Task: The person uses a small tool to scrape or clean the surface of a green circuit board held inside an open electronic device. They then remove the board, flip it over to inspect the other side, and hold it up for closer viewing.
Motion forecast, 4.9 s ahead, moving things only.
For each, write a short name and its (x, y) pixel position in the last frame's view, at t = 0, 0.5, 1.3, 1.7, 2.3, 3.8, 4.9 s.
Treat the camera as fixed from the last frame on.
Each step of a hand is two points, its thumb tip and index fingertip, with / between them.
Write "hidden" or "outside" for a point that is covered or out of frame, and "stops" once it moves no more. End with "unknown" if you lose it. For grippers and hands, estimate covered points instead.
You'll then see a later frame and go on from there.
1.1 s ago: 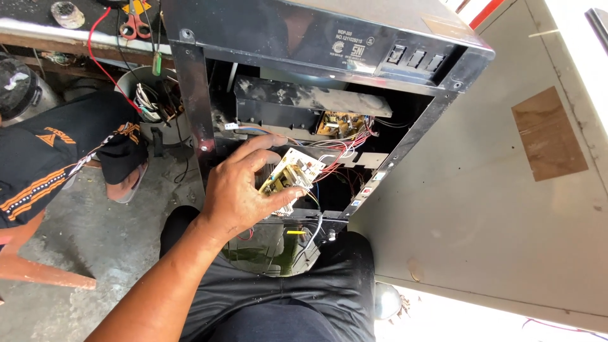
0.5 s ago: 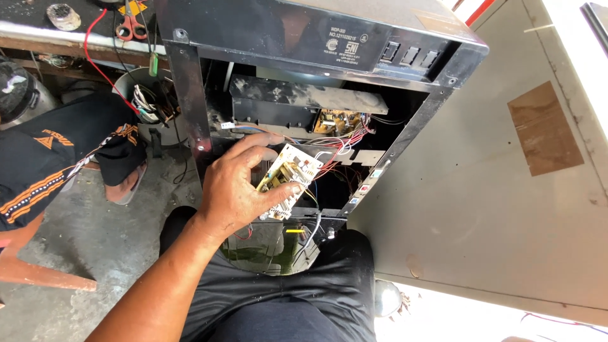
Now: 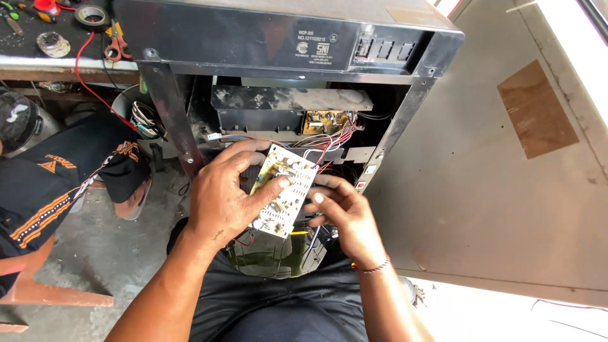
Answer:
cream circuit board: (282, 191) (281, 194) (281, 191) (282, 190) (281, 189) (315, 213) hidden
left hand: (284, 179)/(274, 162) (284, 174)/(271, 165) (283, 172)/(274, 160) (281, 172)/(275, 158) (282, 174)/(274, 157) (313, 215)/(301, 200) (257, 200)/(265, 176)
right hand: (319, 197)/(316, 181) (313, 202)/(310, 192) (312, 199)/(310, 190) (317, 197)/(311, 188) (309, 202)/(304, 189) (338, 183)/(336, 176) unknown

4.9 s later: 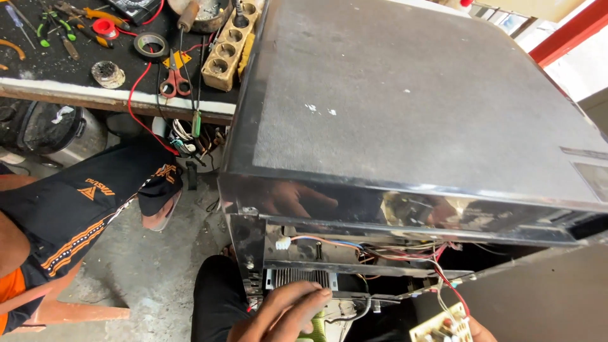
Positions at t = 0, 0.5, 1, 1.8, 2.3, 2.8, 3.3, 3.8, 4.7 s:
white wire connector: (283, 243) hidden hidden (324, 287) (309, 286) stops
left hand: (323, 334)/(332, 293) (308, 288)/(307, 250) (324, 311)/(302, 251) (327, 290)/(335, 274) (329, 286)/(335, 269) (330, 283)/(334, 271) (327, 289)/(336, 276) (325, 288)/(337, 280) (315, 289)/(332, 279)

